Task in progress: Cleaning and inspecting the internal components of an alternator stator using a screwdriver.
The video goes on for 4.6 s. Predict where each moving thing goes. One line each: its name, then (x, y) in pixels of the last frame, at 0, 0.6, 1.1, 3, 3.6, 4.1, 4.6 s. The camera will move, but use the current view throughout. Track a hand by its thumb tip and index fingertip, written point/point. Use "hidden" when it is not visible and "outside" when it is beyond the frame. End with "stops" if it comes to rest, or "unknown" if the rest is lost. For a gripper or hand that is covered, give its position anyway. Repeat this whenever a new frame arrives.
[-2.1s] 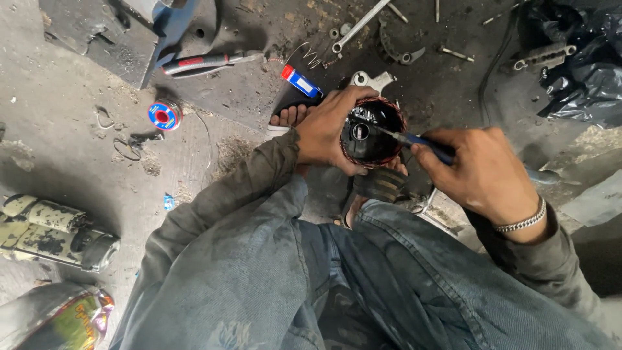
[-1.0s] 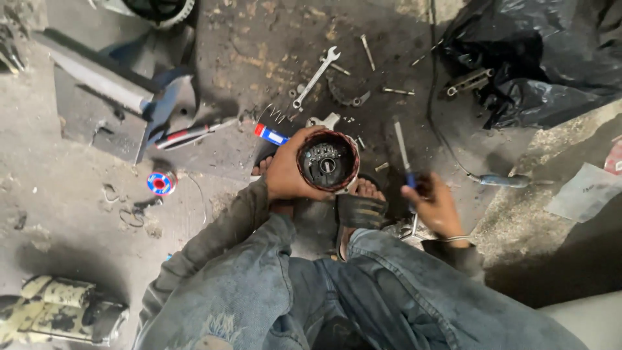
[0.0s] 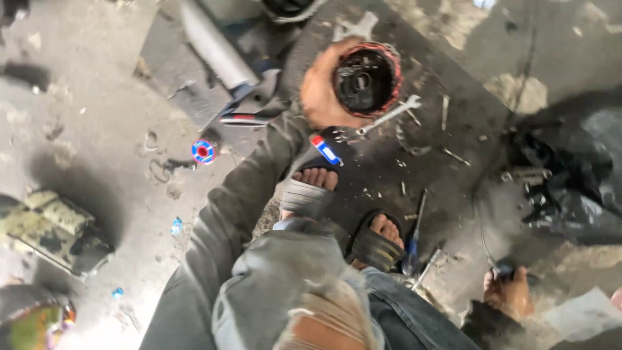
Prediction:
alternator housing with copper stator: (366, 78) (333, 82) (344, 168) (332, 190) stops
soldering iron: (505, 272) (576, 243) (479, 102) (438, 128) (413, 140) (427, 132) (384, 127)
strand of solder wire: (231, 173) (231, 173) (231, 173) (231, 173) (239, 192) (239, 191) (257, 168)
left hand: (383, 113)/(360, 43) (339, 121)/(330, 48) (347, 202)/(347, 137) (231, 194)/(229, 189) (230, 172)/(230, 158) (243, 185)/(238, 181) (324, 163)/(330, 165)
right hand: (525, 270)/(516, 269) (577, 233)/(593, 222) (504, 117)/(509, 134) (463, 132)/(476, 157) (429, 148)/(431, 139) (447, 138)/(434, 148) (402, 142)/(387, 155)

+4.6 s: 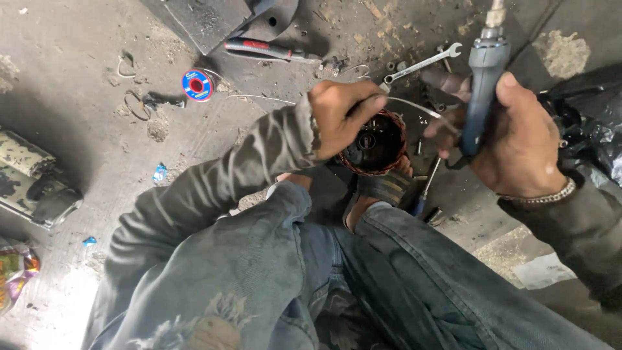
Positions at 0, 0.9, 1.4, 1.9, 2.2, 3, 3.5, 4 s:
soldering iron: (489, 58) (459, 145) (404, 146) (401, 142) (402, 141) (400, 135) stops
strand of solder wire: (292, 102) (249, 103) (263, 109) (266, 110) (266, 112) stops
left hand: (385, 102)/(383, 107) (322, 131)/(311, 136) (340, 159)/(339, 153) (342, 149)/(341, 152) stops
right hand: (502, 81)/(466, 98) (479, 156)/(499, 152) (403, 163)/(446, 158) (395, 159)/(442, 154) (398, 154)/(439, 149) (400, 143)/(438, 144) stops

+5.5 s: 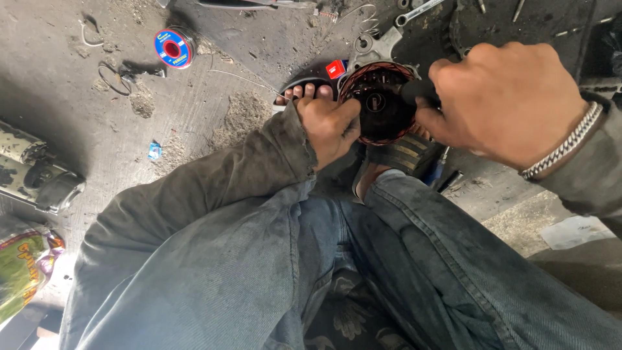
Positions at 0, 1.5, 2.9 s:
soldering iron: (416, 92) (413, 102) (416, 105)
strand of solder wire: (257, 84) (249, 101) (255, 126)
left hand: (350, 117)/(347, 121) (348, 128)/(339, 125) (365, 125)/(356, 115)
right hand: (419, 112)/(469, 94) (413, 126)/(460, 115) (429, 133)/(466, 102)

